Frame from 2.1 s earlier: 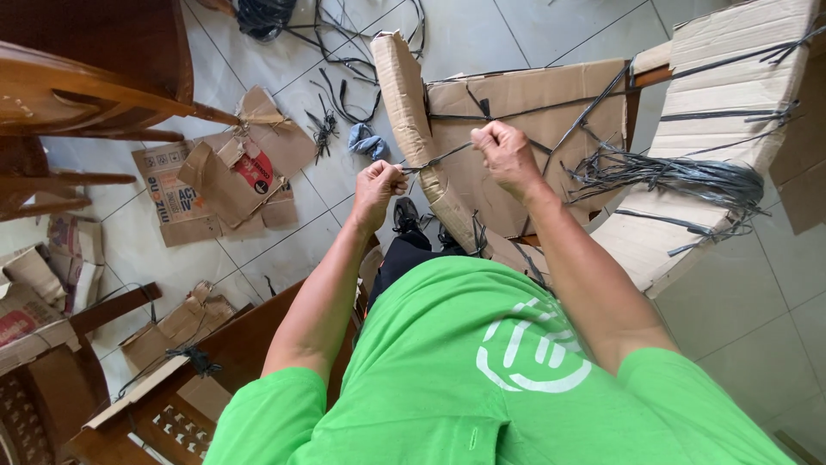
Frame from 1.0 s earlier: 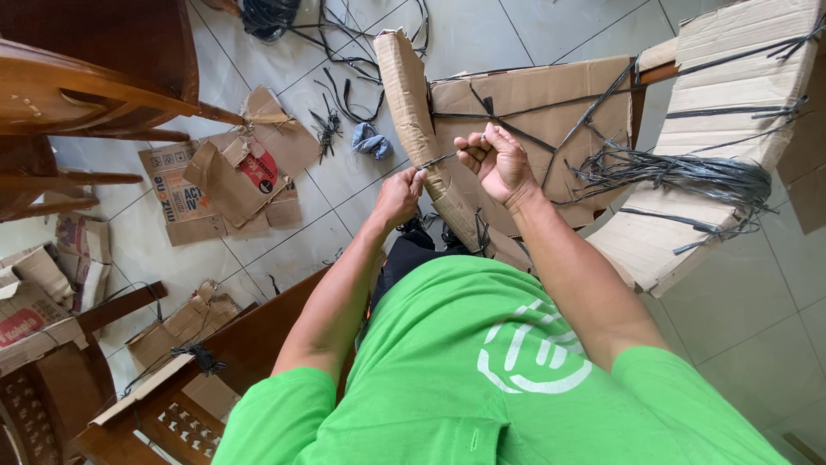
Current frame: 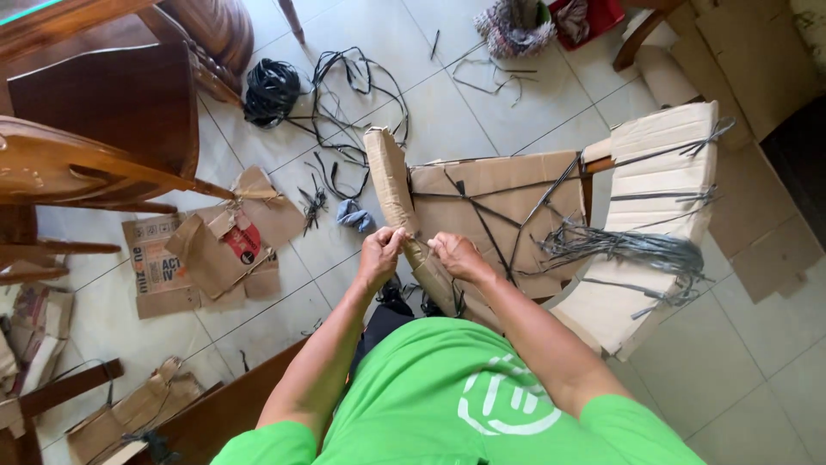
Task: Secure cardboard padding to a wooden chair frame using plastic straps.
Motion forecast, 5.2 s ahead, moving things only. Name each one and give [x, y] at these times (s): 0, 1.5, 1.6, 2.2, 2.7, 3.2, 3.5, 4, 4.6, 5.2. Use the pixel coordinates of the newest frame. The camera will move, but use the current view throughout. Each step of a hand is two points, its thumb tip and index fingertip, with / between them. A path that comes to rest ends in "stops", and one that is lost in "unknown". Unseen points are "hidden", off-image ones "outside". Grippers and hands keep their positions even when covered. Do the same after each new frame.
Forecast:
black plastic strap: [416, 239] [401, 233] [401, 233] [405, 229] [400, 232] [403, 229] [400, 230] [399, 233] [404, 232] [407, 237]
left hand: [402, 232]/[408, 239] [408, 235]/[405, 232] [404, 235]/[398, 229] [406, 247]/[394, 218] [404, 246]/[393, 217] [405, 246]/[394, 223] [403, 246]/[395, 223] [403, 245]/[397, 221] [402, 243]/[404, 225] [411, 244]/[402, 236]
right hand: [435, 246]/[433, 255] [412, 235]/[411, 237] [408, 243]/[410, 238] [411, 235]/[411, 232] [409, 241]/[403, 238] [411, 232]/[411, 224] [410, 236]/[403, 232] [408, 242]/[402, 236] [412, 238]/[412, 241] [412, 237]/[413, 240]

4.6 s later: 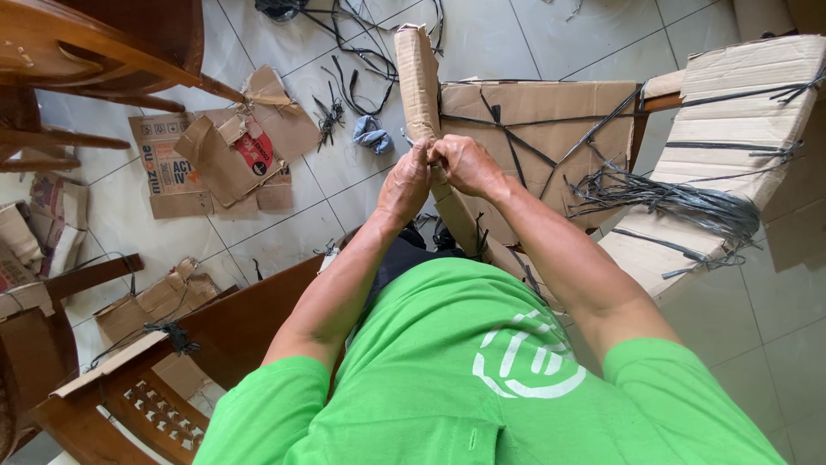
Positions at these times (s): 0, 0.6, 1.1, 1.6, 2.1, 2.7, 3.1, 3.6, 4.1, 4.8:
black plastic strap: [431, 155] [434, 161] [431, 160] [439, 161] [509, 164] stops
left hand: [427, 168]/[430, 147] [437, 170]/[428, 161] [430, 169]/[431, 167] [429, 176]/[425, 177] [462, 203]/[453, 200] [473, 203]/[454, 208] [467, 200]/[451, 204] [466, 198]/[453, 200] [469, 200]/[460, 201] [471, 200]/[462, 203]
right hand: [438, 163]/[439, 166] [439, 162]/[439, 166] [439, 164]/[436, 163] [457, 153]/[448, 144] [529, 222]/[525, 213] [704, 274]/[694, 267] [811, 280]/[816, 273] [769, 189]/[779, 185] [812, 272]/outside [749, 241]/[742, 243]

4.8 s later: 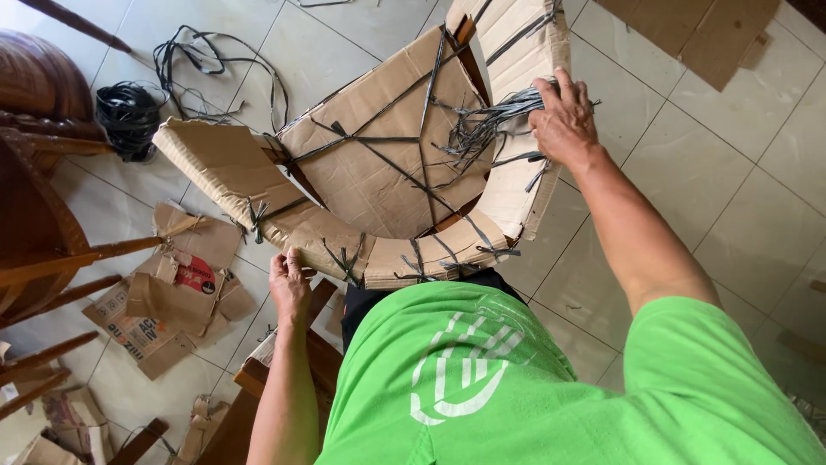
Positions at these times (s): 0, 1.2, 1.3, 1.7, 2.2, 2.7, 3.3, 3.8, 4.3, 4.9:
black plastic strap: [549, 98] [617, 49] [595, 61] [462, 109] [363, 156] [394, 164] [430, 171] [465, 156] [267, 185] [265, 198]
left hand: [293, 250]/[298, 254] [327, 220]/[322, 214] [383, 201]/[379, 183] [439, 161]/[455, 167] [368, 159]/[388, 158] [285, 169]/[305, 165] [274, 192]/[275, 198] [143, 179]/[144, 189] [265, 182]/[272, 193] [222, 206]/[239, 222]
right hand: [540, 124]/[538, 129] [758, 35]/[727, 45] [726, 63]/[705, 44] [560, 86]/[551, 88] [359, 209]/[377, 169] [476, 147]/[473, 167] [638, 96]/[627, 117] [609, 106]/[608, 127] [275, 189]/[273, 177] [303, 185]/[301, 184]

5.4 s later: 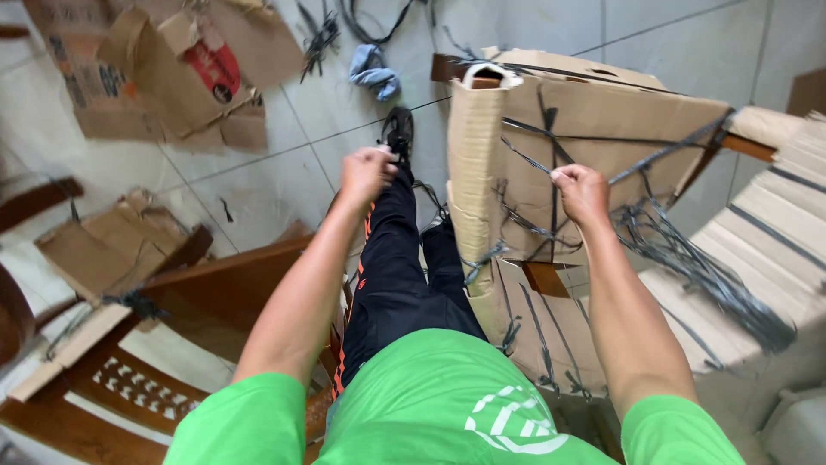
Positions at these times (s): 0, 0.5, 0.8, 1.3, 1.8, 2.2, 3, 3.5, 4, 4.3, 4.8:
black plastic strap: [527, 158] [451, 143] [438, 117] [500, 123] [496, 172] [494, 182] [506, 177] [493, 175] [491, 182] [483, 180] [474, 179]
left hand: [385, 153]/[390, 158] [456, 152]/[462, 153] [371, 92]/[387, 91] [377, 112]/[385, 126] [486, 175]/[488, 170] [488, 182]/[483, 182] [491, 177]/[494, 170] [493, 175]/[495, 171] [486, 173]/[485, 168] [484, 164]/[477, 163] [475, 158]/[472, 163]
right hand: [553, 179]/[554, 175] [492, 153]/[493, 156] [502, 149]/[504, 158] [553, 149]/[544, 154] [513, 189]/[511, 192] [507, 193]/[508, 193] [557, 184]/[553, 189] [503, 186]/[513, 170] [498, 191]/[508, 189] [492, 193]/[500, 193] [487, 194]/[480, 191]

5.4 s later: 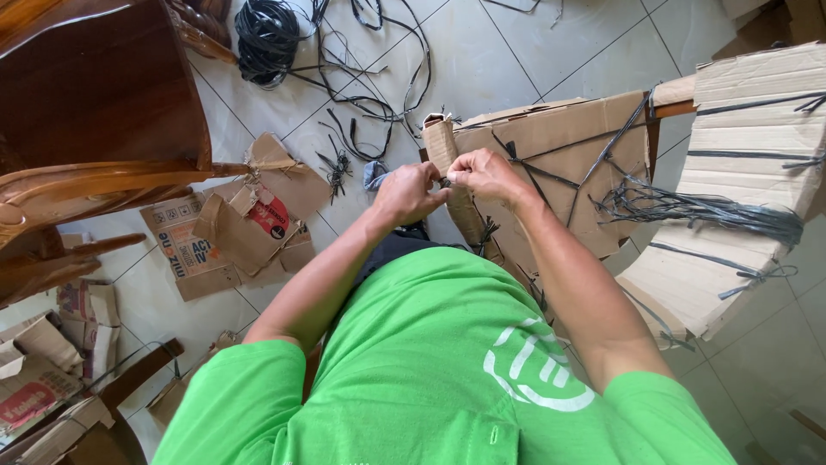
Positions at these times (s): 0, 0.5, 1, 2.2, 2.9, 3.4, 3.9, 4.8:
black plastic strap: [445, 182] [446, 177] [450, 169] [467, 161] [457, 161] [448, 157] stops
left hand: [447, 194]/[433, 183] [445, 185]/[444, 194] [453, 162]/[456, 189] [454, 155]/[455, 166] [455, 173]/[461, 164] [453, 158]/[449, 153] [456, 169]/[437, 146] [449, 173]/[448, 154]
right hand: [453, 183]/[453, 185] [452, 179]/[451, 180] [451, 177]/[451, 179] [499, 167]/[500, 173] [467, 148]/[457, 143] [460, 158]/[460, 159] [463, 157]/[462, 159] [460, 171]/[454, 167]

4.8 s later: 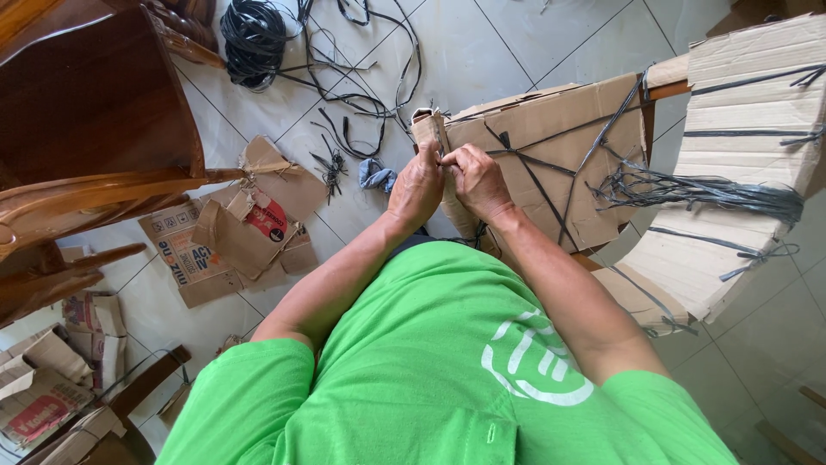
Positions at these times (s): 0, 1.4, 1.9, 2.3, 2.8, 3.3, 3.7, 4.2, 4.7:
black plastic strap: [440, 156] [439, 157] [444, 161] [443, 164] [462, 138] stops
left hand: [439, 170]/[437, 152] [439, 167]/[434, 168] [434, 173]/[431, 176] [433, 177]/[429, 181] [435, 179]/[429, 164] [449, 186]/[435, 179] [467, 179]/[448, 177] [453, 140]/[425, 148] [450, 144]/[421, 151]
right hand: [451, 167]/[444, 164] [445, 165]/[445, 162] [452, 157]/[454, 162] [455, 156]/[455, 162] [489, 146]/[490, 142] [536, 199]/[533, 195] [557, 227]/[556, 222] [715, 242]/[710, 233] outside

